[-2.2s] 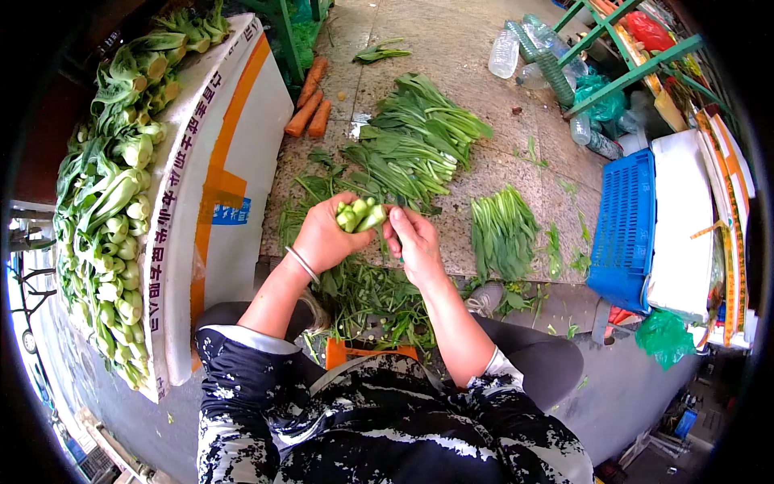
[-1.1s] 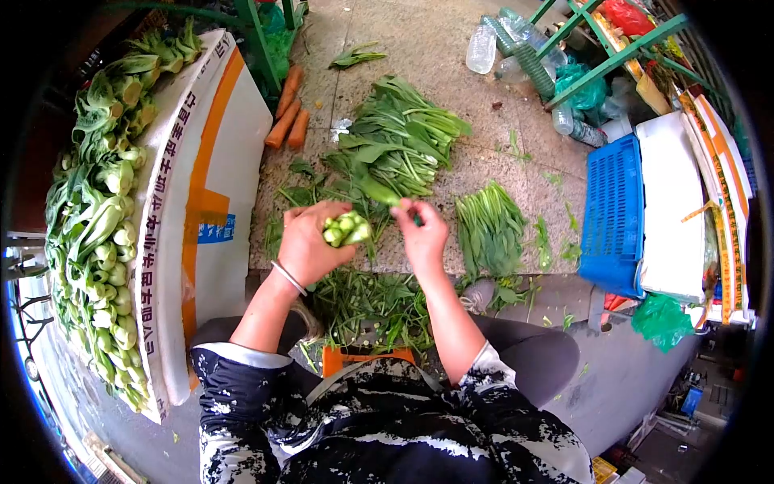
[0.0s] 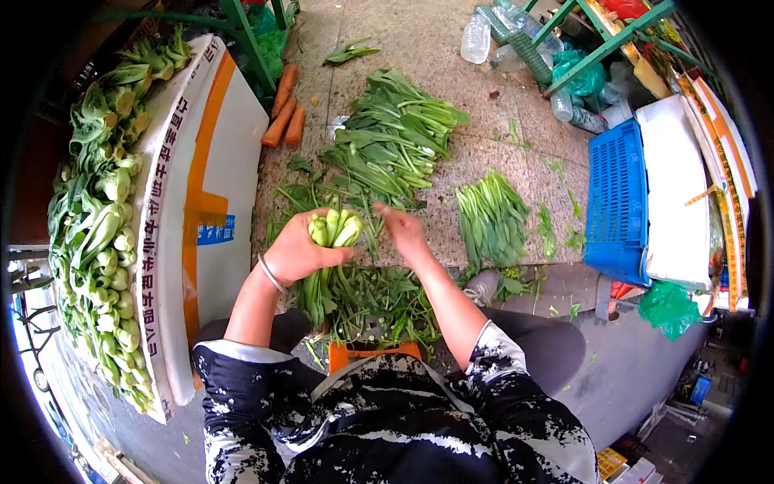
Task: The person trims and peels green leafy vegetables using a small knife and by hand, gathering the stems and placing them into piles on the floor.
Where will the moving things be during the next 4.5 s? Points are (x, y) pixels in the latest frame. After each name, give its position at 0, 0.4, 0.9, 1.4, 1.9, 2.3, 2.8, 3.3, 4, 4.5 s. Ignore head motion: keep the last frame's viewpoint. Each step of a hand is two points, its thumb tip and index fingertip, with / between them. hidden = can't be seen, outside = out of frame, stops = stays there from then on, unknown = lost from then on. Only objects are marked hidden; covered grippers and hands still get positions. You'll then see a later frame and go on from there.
small green-handled knife: (427, 181) (431, 174) (437, 200) hidden hidden hidden (410, 207) hidden hidden hidden
bunch of leafy green stalks: (333, 231) (322, 216) (349, 242) (346, 243) (346, 240) (325, 217) (353, 245) (347, 246) (356, 244) (489, 211)
left hand: (351, 259)/(351, 227) (343, 236)/(335, 213) (361, 257)/(360, 223) (365, 270)/(364, 233) (360, 272)/(361, 235) (347, 242)/(340, 193) (368, 273)/(368, 235) (367, 274)/(367, 223) (342, 203)/(349, 200) (370, 214)/(358, 199)
right hand: (382, 210)/(379, 204) (416, 168)/(422, 167) (409, 192)/(416, 189) (393, 230)/(380, 206) (381, 201)/(369, 197) (410, 156)/(412, 162) (390, 209)/(379, 211) (404, 219)/(387, 209) (331, 258)/(338, 217) (492, 214)/(506, 181)

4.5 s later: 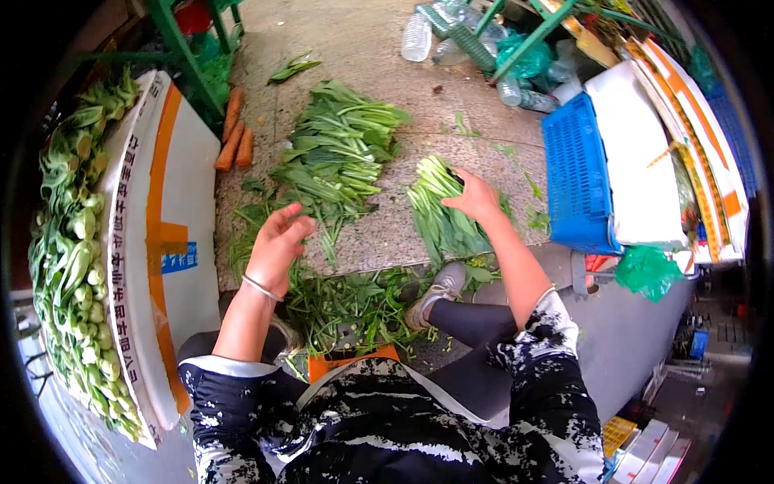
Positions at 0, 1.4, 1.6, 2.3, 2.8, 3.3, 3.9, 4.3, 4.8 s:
small green-handled knife: hidden (346, 244) (357, 238) (340, 256) (348, 229) (353, 212) (341, 272) (328, 254) (384, 194)
bunch of leafy green stalks: (438, 203) (414, 223) (414, 223) hidden hidden hidden hidden hidden hidden
bunch of leafy green stalks: hidden (309, 220) (306, 238) (297, 233) (280, 236) (259, 226) (299, 242) (296, 244) (279, 229)
left hand: (310, 222)/(302, 210) (293, 221)/(299, 210) (299, 230)/(300, 221) (297, 243)/(293, 253) (288, 244)/(286, 254) (269, 227)/(269, 222) (307, 250)/(302, 241) (304, 250)/(297, 248) (290, 232)/(284, 226)
right hand: (441, 205)/(453, 172) (320, 253)/(324, 244) (324, 247)/(329, 238) (328, 240)/(322, 253) (322, 279)/(333, 272) (338, 218)/(346, 214) (328, 246)/(318, 229) (323, 248)/(314, 236) (372, 182)/(371, 191)

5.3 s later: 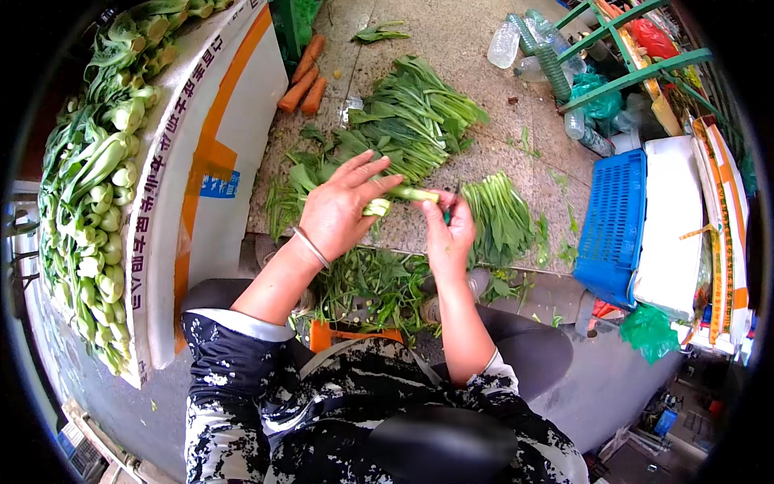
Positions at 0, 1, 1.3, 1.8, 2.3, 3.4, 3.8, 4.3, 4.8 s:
small green-handled knife: (446, 215) (412, 180) (410, 180) (418, 160) (431, 172) (424, 189) (432, 195) hidden hidden
bunch of leafy green stalks: (376, 207) (346, 191) (341, 183) (343, 185) (352, 179) (371, 205) (364, 228) (360, 240) (366, 254)
left hand: (387, 202)/(400, 174) (351, 201)/(340, 186) (349, 190)/(332, 178) (350, 192)/(339, 183) (358, 179)/(363, 152) (401, 193)/(400, 180) (395, 207)/(395, 203) (390, 229)/(395, 222) (394, 241)/(400, 232)
right hand: (428, 200)/(430, 195) (398, 186)/(417, 175) (399, 187)/(415, 173) (402, 156)/(405, 153) (403, 166)/(410, 157) (432, 201)/(419, 176) (436, 205)/(421, 182) (437, 206)/(429, 179) (431, 231)/(403, 208)

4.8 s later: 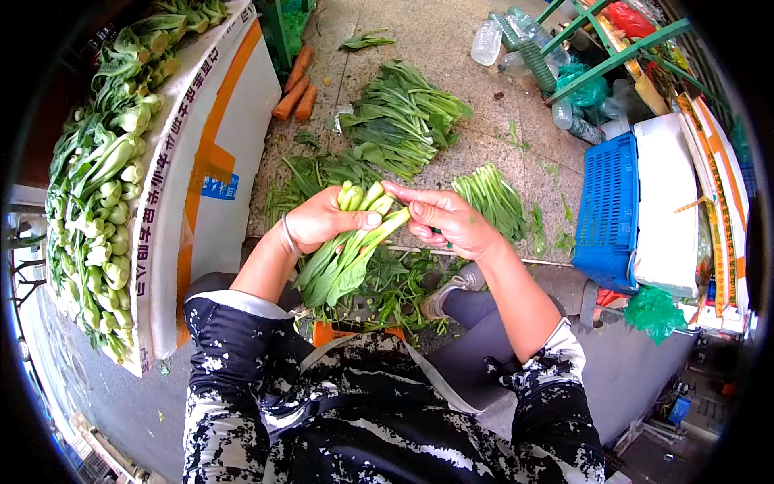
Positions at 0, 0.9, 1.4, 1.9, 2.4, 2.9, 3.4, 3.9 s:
small green-handled knife: hidden hidden hidden (406, 260) (403, 232) (401, 211) (400, 196) hidden
bunch of leafy green stalks: (354, 236) (234, 168) (217, 177) (326, 216) (349, 218) (328, 198) (341, 196) (357, 206)
left hand: (379, 221)/(386, 214) (248, 142)/(238, 138) (233, 151)/(221, 145) (359, 207)/(350, 194) (376, 237)/(369, 208) (351, 212)/(345, 186) (342, 210)/(335, 189) (371, 235)/(370, 215)
right hand: (411, 207)/(386, 190) (319, 272)/(322, 276) (316, 287)/(319, 282) (388, 267)/(389, 248) (400, 241)/(399, 213) (385, 214)/(383, 216) (386, 198)/(392, 193) (402, 200)/(387, 180)

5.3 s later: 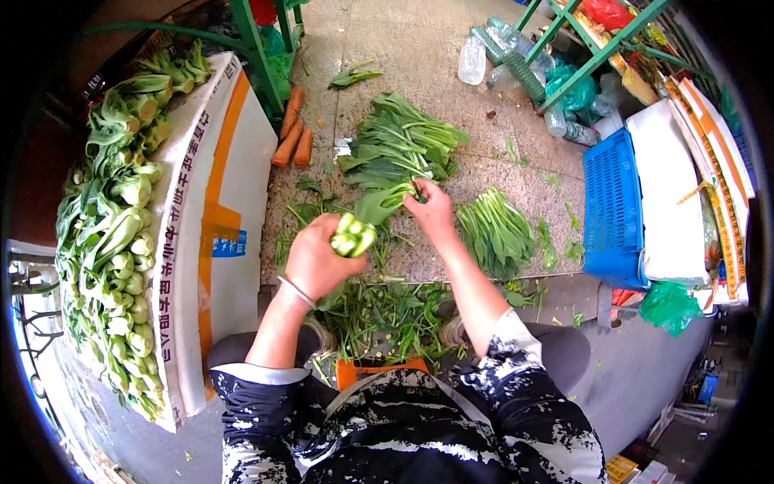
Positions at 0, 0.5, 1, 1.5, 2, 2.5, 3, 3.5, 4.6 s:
small green-handled knife: (418, 194) (478, 241) hidden hidden hidden hidden (495, 273) (487, 243) (456, 251)
bunch of leafy green stalks: (351, 237) (425, 273) (417, 263) (416, 280) (412, 288) (410, 300) (417, 297) (414, 287) (418, 276)
left hand: (358, 257)/(350, 232) (434, 302)/(437, 271) (424, 293)/(426, 267) (410, 304)/(417, 281) (402, 312)/(410, 290) (398, 324)/(405, 303) (418, 328)/(431, 304) (418, 322)/(429, 293) (423, 316)/(430, 283)
right hand: (408, 193)/(415, 183) (451, 244)/(447, 202) (456, 235)/(444, 208) (454, 259)/(438, 227) (462, 245)/(450, 224) (448, 282)/(429, 265) (470, 238)/(450, 224) (460, 254)/(457, 247) (420, 259)/(425, 244)

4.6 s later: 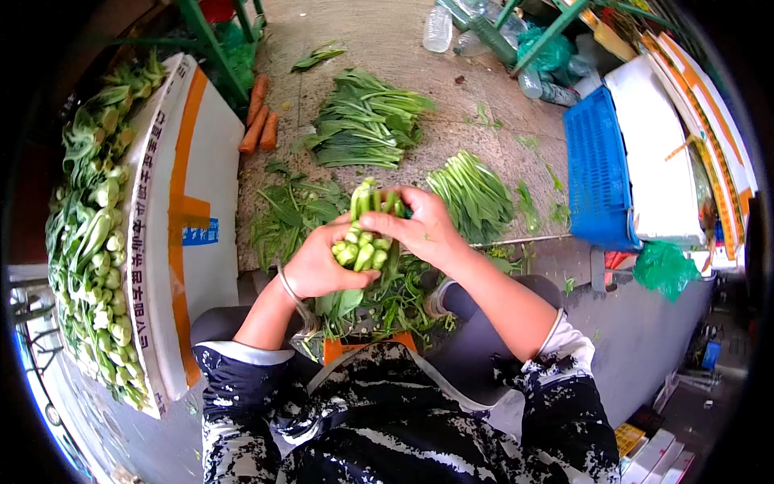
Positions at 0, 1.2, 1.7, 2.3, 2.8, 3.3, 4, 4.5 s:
small green-handled knife: (405, 211) hidden (415, 203) (399, 196) hidden hidden hidden (427, 136)
bunch of leafy green stalks: (366, 240) (397, 259) (411, 256) (421, 276) (383, 264) (363, 259) (421, 229) (392, 190)
left hand: (374, 281)/(379, 246) (373, 255)/(374, 223) (365, 243)/(370, 206) (361, 228)/(376, 201) (334, 211)/(355, 203) (329, 197)/(352, 201) (321, 208)/(319, 203) (296, 193)/(301, 187)
right hand: (366, 222)/(374, 207) (375, 226)/(369, 217) (385, 215)/(385, 192) (379, 212)/(381, 196) (333, 273)/(354, 209) (337, 264)/(341, 227) (427, 235)/(446, 210) (415, 139)/(422, 140)

